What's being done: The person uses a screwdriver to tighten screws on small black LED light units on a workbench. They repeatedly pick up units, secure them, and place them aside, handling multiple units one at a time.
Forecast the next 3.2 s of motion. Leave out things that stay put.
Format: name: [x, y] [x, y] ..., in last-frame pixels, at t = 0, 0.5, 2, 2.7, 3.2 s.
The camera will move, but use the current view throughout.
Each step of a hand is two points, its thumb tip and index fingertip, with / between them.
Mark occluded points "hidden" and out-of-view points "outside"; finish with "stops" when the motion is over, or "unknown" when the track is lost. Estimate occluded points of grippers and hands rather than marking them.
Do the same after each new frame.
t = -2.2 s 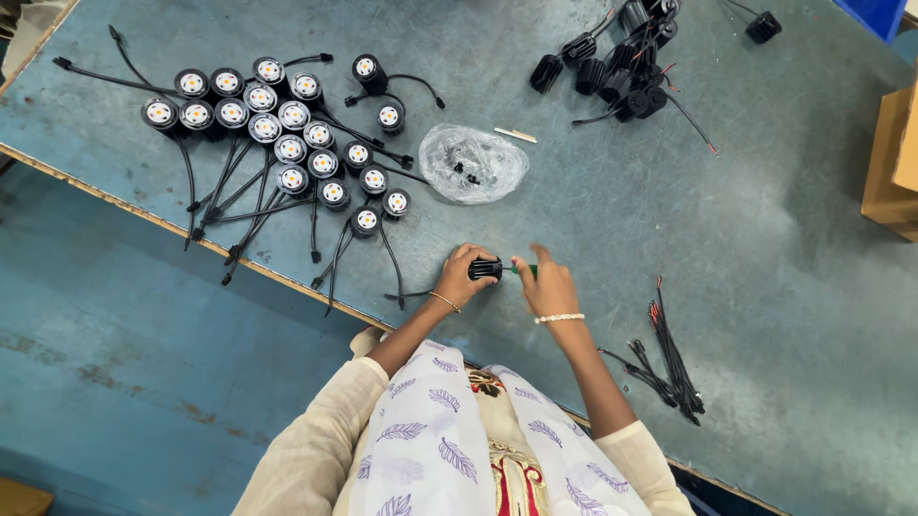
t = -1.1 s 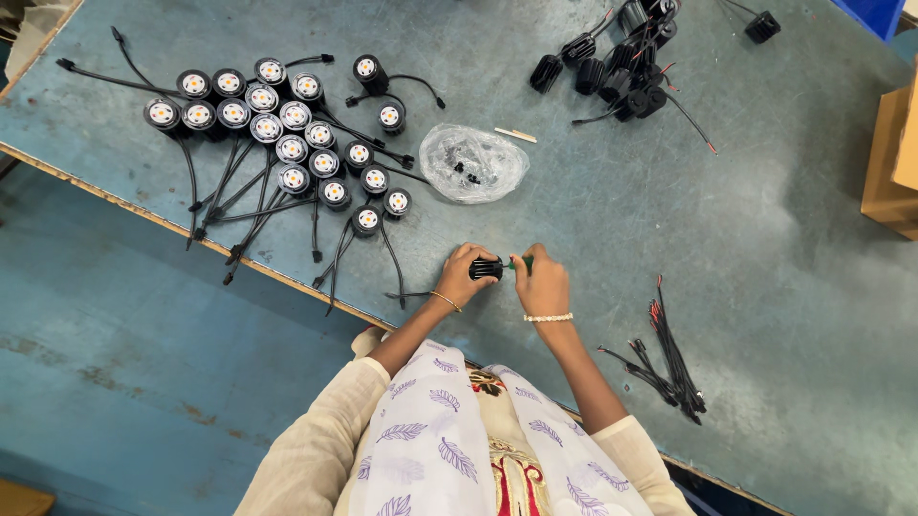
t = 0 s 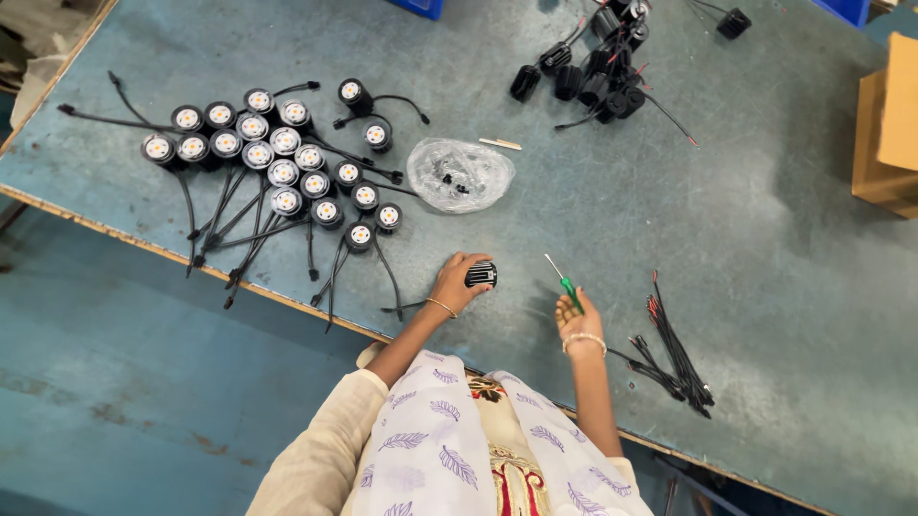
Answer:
green-handled screwdriver: [567, 287] [543, 292] [517, 290] [454, 223] [327, 88]
black LED unit with cable: [480, 274] [449, 246] [403, 203] stops
left hand: [488, 290]/[487, 259] [460, 258]/[446, 242] [401, 294]/[390, 296] [275, 347]/[275, 357] [30, 341]/[46, 349]
right hand: [578, 288]/[570, 290] [547, 308]/[545, 299] [508, 292]/[508, 291] [448, 213]/[440, 207] [313, 90]/[312, 87]

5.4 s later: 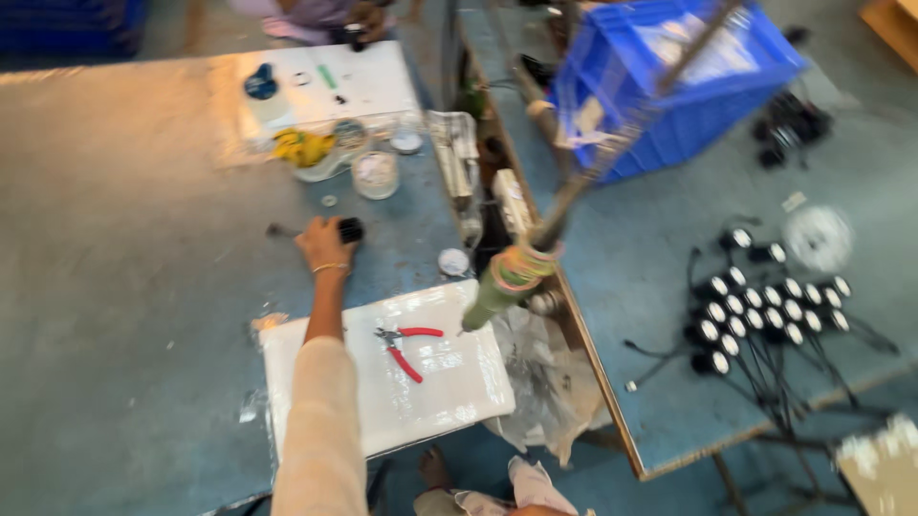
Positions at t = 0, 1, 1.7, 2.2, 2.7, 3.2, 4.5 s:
green-handled screwdriver: hidden outside outside outside outside hidden [886, 220]
black LED unit with cable: [349, 231] outside outside outside outside outside [898, 240]
black LED unit with cable: hidden hidden outside outside outside outside [824, 238]
left hand: [353, 244]/[341, 219] outside outside outside outside outside [898, 251]/[881, 227]
right hand: outside outside outside outside outside outside [883, 233]/[861, 218]

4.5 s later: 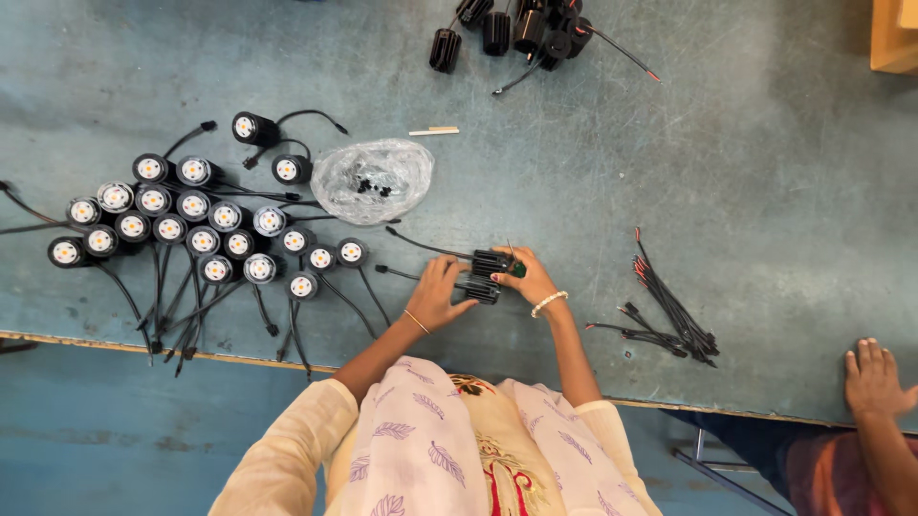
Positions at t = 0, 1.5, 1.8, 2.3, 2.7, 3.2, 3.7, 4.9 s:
green-handled screwdriver: [516, 267] [397, 202] [388, 196] [525, 243] [522, 264] [508, 262] [549, 265] [528, 254]
right hand: [493, 279]/[495, 250] [407, 200]/[405, 198] [400, 196]/[397, 192] [502, 244]/[502, 240] [507, 269]/[509, 261] [501, 266]/[504, 262] [537, 272]/[540, 248] [522, 253]/[533, 245]

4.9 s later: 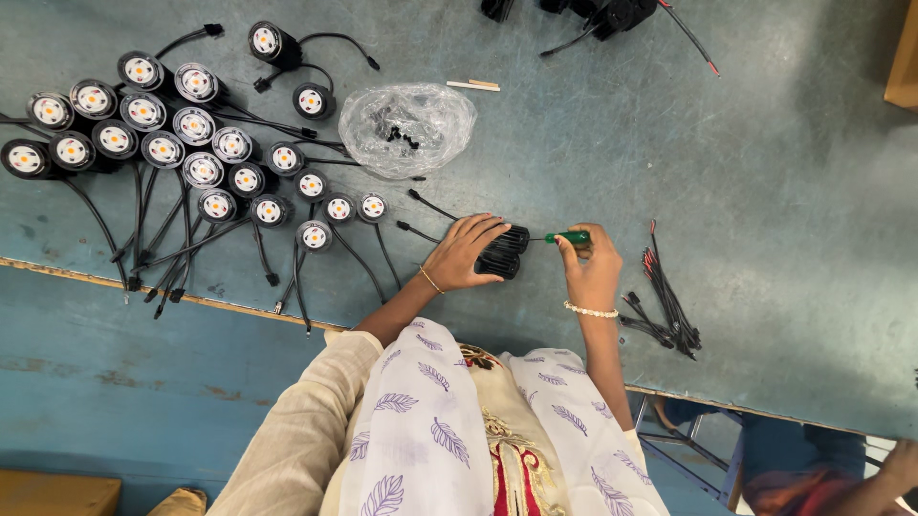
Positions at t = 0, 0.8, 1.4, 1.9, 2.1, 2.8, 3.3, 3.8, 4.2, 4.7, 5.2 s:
green-handled screwdriver: [565, 238] [558, 239] [547, 229] [544, 230] [543, 228] [550, 230] [547, 230] [549, 227] stops
right hand: [558, 236]/[572, 230] [545, 235]/[556, 228] [543, 224]/[551, 209] [531, 232]/[550, 204] [543, 219]/[556, 218] [545, 220]/[565, 221] [550, 217]/[563, 225] [552, 209]/[567, 221] [549, 215]/[557, 212] [552, 218]/[567, 208] [547, 218]/[559, 207]

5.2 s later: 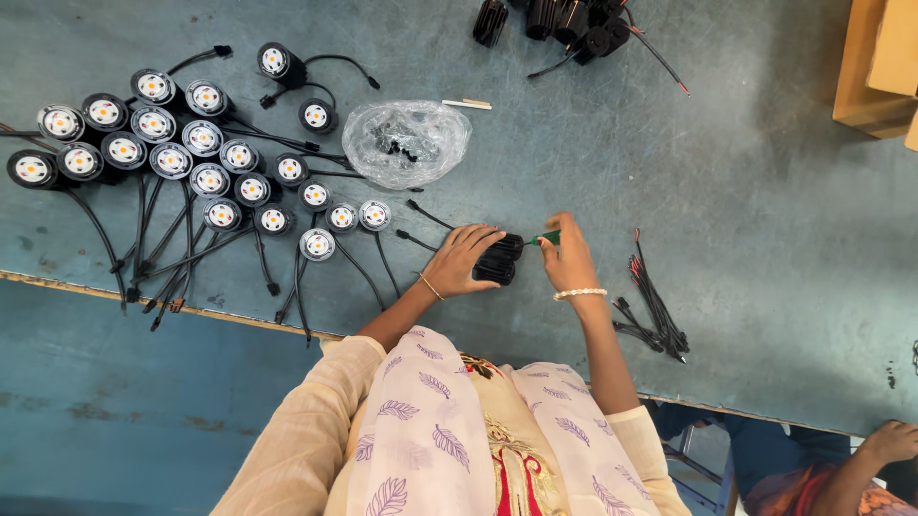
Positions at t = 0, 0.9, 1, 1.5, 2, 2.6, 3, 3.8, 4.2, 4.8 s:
green-handled screwdriver: [546, 239] [543, 235] [546, 235] [549, 232] [558, 224] [563, 221] [556, 221] [575, 219] [566, 218] [565, 222]
black LED unit with cable: [506, 247] [508, 244] [521, 232] stops
left hand: [497, 287]/[502, 233] [495, 275]/[500, 219] [488, 241]/[484, 196] [411, 135]/[408, 130] [402, 121]/[395, 118] [446, 161]/[452, 152] [490, 225]/[504, 211] [504, 227]/[512, 211] [507, 234]/[514, 214] [512, 240]/[519, 213]
right hand: [539, 233]/[550, 223] [539, 230]/[544, 229] [542, 231]/[545, 229] [543, 229]/[549, 216] [553, 223]/[558, 214] [557, 216]/[562, 207] [557, 213]/[562, 210] [592, 211]/[597, 196] [577, 210]/[585, 193] [564, 218]/[573, 198]

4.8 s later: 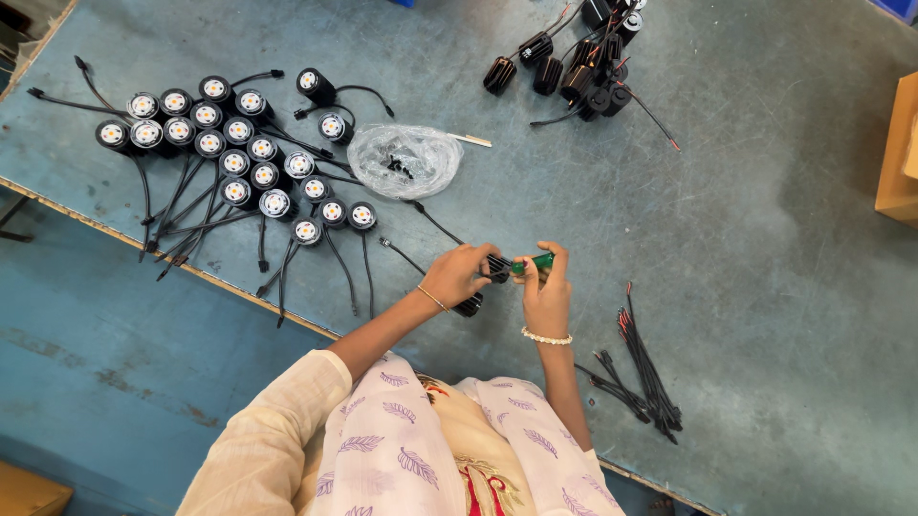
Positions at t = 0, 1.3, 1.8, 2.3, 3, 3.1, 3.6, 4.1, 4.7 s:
green-handled screwdriver: [529, 264] [513, 280] [514, 279] [507, 282] [501, 280] [503, 282] [502, 282] [512, 285] [524, 284]
left hand: [488, 283]/[495, 257] [477, 295]/[487, 271] [471, 284]/[486, 253] [461, 289]/[480, 258] [464, 303]/[478, 266] [466, 303]/[480, 265] [467, 302]/[480, 263] [471, 302]/[483, 264] [476, 292]/[490, 265]
right hand: [528, 259]/[538, 244] [505, 275]/[519, 272] [507, 273]/[520, 268] [498, 277]/[510, 272] [499, 282]/[506, 267] [504, 285]/[508, 273] [492, 279]/[502, 270] [498, 279]/[517, 262] [516, 279]/[525, 268]

